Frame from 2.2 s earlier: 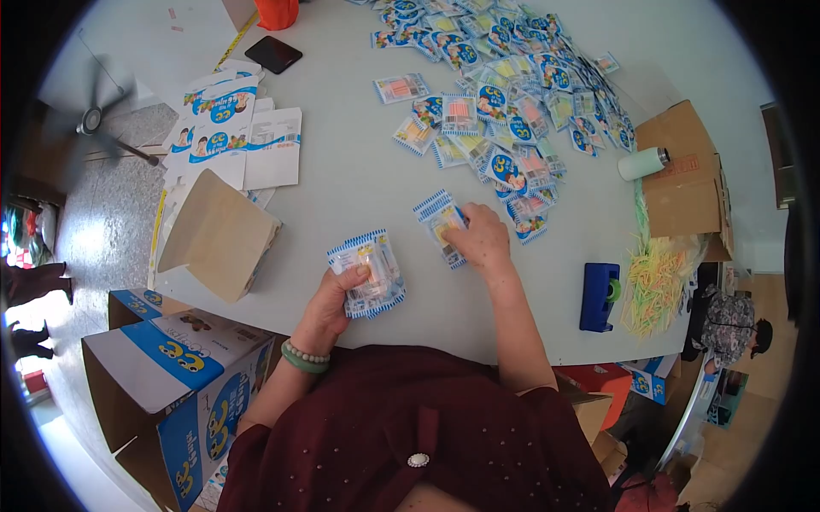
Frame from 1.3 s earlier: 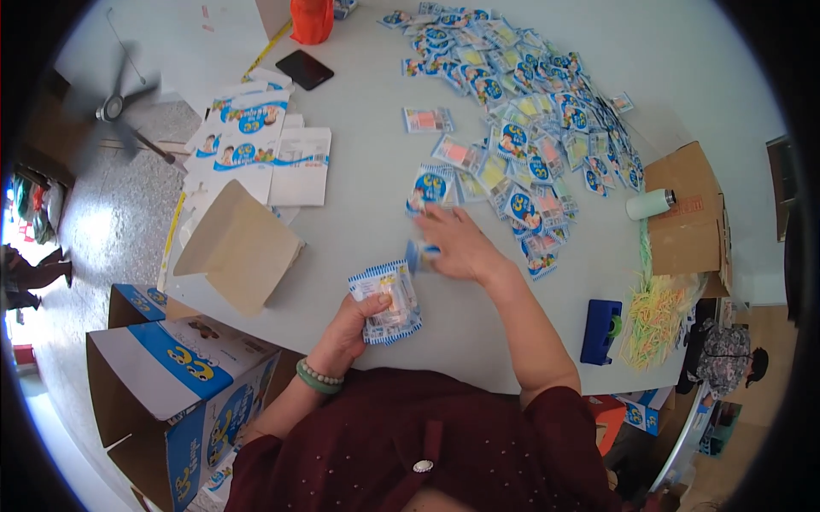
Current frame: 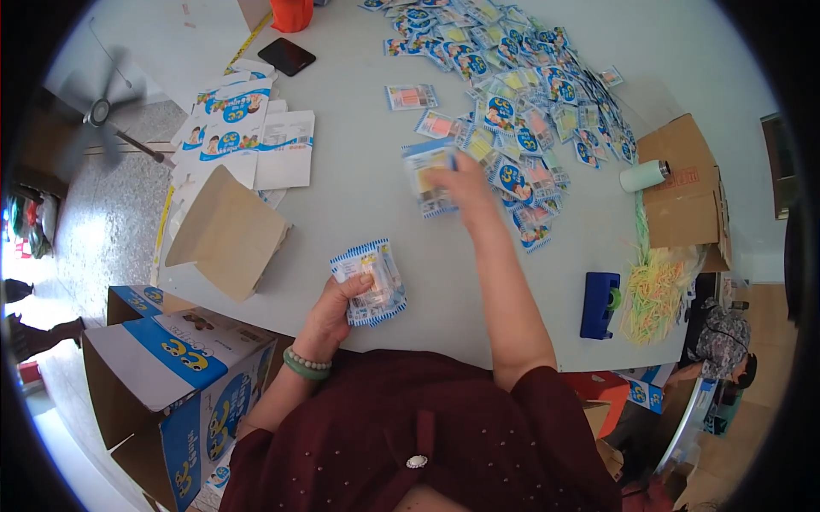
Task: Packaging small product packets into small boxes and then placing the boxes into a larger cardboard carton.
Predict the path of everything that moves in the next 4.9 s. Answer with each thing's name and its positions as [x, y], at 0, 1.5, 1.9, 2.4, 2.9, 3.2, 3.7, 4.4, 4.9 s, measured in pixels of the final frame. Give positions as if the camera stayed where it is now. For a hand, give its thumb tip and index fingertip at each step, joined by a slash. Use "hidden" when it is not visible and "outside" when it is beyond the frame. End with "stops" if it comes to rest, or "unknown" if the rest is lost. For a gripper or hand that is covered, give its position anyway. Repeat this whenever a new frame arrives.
small white and blue product box: [228, 234] [228, 234] [228, 234] [253, 205] [261, 229] [255, 231] [255, 241] [273, 243] [279, 246]
stack of blue-edged candy packets: [370, 282] [349, 288] [281, 291] [198, 315] [252, 272] [251, 273] [253, 253] [279, 266] [280, 270]
small bunch of candy packets: [432, 177] [391, 270] hidden hidden hidden hidden hidden hidden hidden
left hand: [369, 279]/[378, 263] [349, 256]/[359, 245] [346, 276]/[334, 239] [231, 248]/[241, 222] [290, 238]/[261, 230] [287, 241]/[259, 230] [298, 237]/[265, 225] [312, 260]/[273, 236] [306, 263]/[255, 235]
right hand: [432, 178]/[433, 163] [389, 268]/[384, 243] [343, 285]/[344, 235] [294, 196]/[295, 174] [326, 268]/[318, 229] [327, 267]/[310, 242] [320, 285]/[318, 281] [316, 300]/[320, 294] [327, 296]/[333, 290]

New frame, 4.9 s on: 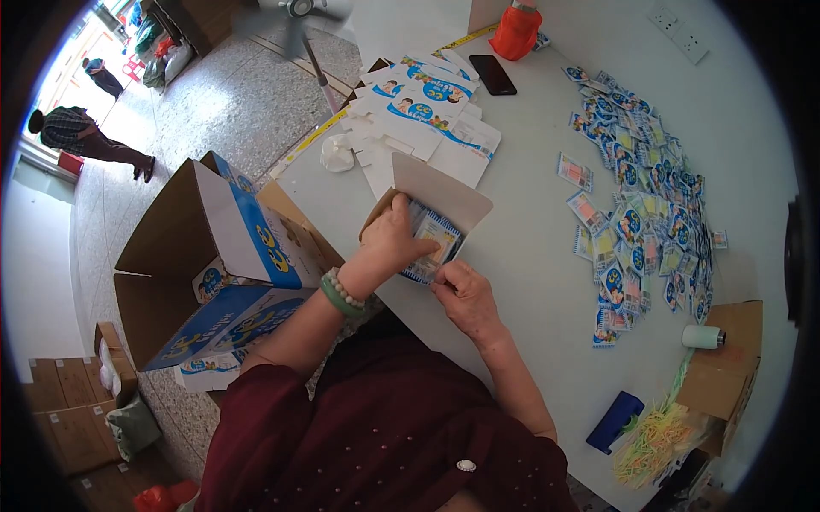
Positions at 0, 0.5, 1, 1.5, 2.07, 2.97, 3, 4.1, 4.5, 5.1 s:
small white and blue product box: [425, 221] [422, 218] [421, 220] [412, 223] [390, 216] hidden hidden hidden hidden [391, 211]
stack of blue-edged candy packets: [430, 241] [423, 230] [422, 229] [391, 224] stops
left hand: [430, 249]/[399, 200] [428, 257]/[418, 239] [436, 255]/[433, 239] [424, 285]/[425, 266] [391, 275]/[387, 273] [527, 238]/[515, 218] [533, 246]/[519, 227] [504, 264]/[513, 249] [516, 303]/[523, 291] [456, 284]/[463, 280]
right hand: [435, 286]/[444, 284] [436, 286]/[443, 284] [436, 285]/[444, 283] [495, 272]/[507, 247] [543, 265]/[560, 247] [528, 331]/[533, 324] [531, 334]/[535, 328] [517, 295]/[528, 285] [526, 290]/[536, 288] [502, 336]/[523, 323]

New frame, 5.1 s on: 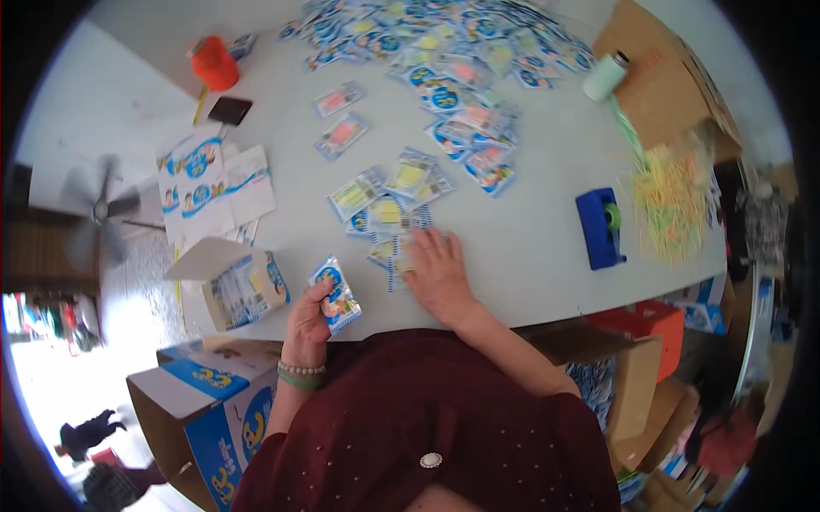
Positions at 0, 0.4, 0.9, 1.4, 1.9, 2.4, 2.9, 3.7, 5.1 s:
stack of blue-edged candy packets: [334, 294] [342, 289] [367, 281] [357, 291] [357, 282] [374, 274] [355, 254] [345, 272] [325, 277]
yellow candy packet: [405, 262] [436, 279] [390, 263] hidden hidden hidden hidden hidden hidden
yellow candy packet: [410, 174] [410, 174] [410, 174] [413, 180] [445, 180] hidden hidden hidden hidden
left hand: [325, 278]/[334, 267] [333, 276]/[342, 264] [344, 264]/[367, 252] [354, 284]/[356, 264] [351, 273]/[358, 259] [368, 262]/[374, 243] [314, 256]/[349, 235] [349, 284]/[347, 258] [331, 275]/[331, 256]
right hand: [408, 272]/[411, 246] [436, 282]/[445, 258] [394, 252]/[396, 251] [421, 171]/[404, 159] [447, 172]/[438, 157] [384, 180]/[384, 165] [359, 249]/[362, 234] [425, 201]/[430, 190] [413, 219]/[418, 196]

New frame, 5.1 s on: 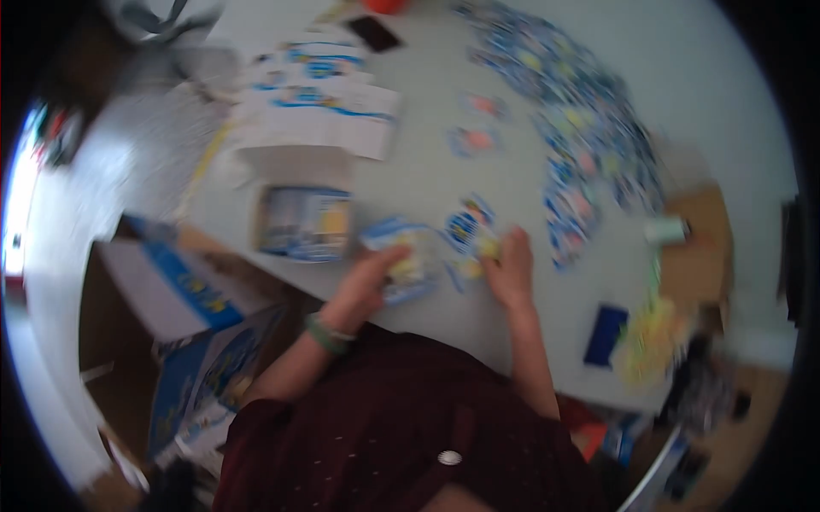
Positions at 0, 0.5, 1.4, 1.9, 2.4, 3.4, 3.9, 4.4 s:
stack of blue-edged candy packets: [398, 259] [410, 267] [417, 256] stops
pink candy packet: [484, 106] [484, 106] [484, 106] [484, 115] [492, 247] hidden hidden hidden
left hand: [409, 261]/[415, 244] [416, 258]/[422, 248] [423, 250]/[429, 236] [430, 261]/[436, 247] [424, 256]/[428, 241] [415, 253]/[420, 239] [420, 249]/[426, 236] [421, 254]/[428, 239]
right hand: [489, 255]/[506, 241] [479, 233]/[482, 222] [445, 222]/[448, 214] [490, 125]/[492, 119] [490, 256]/[488, 240] [561, 230]/[562, 216] [515, 287]/[522, 267] [523, 245]/[526, 229]

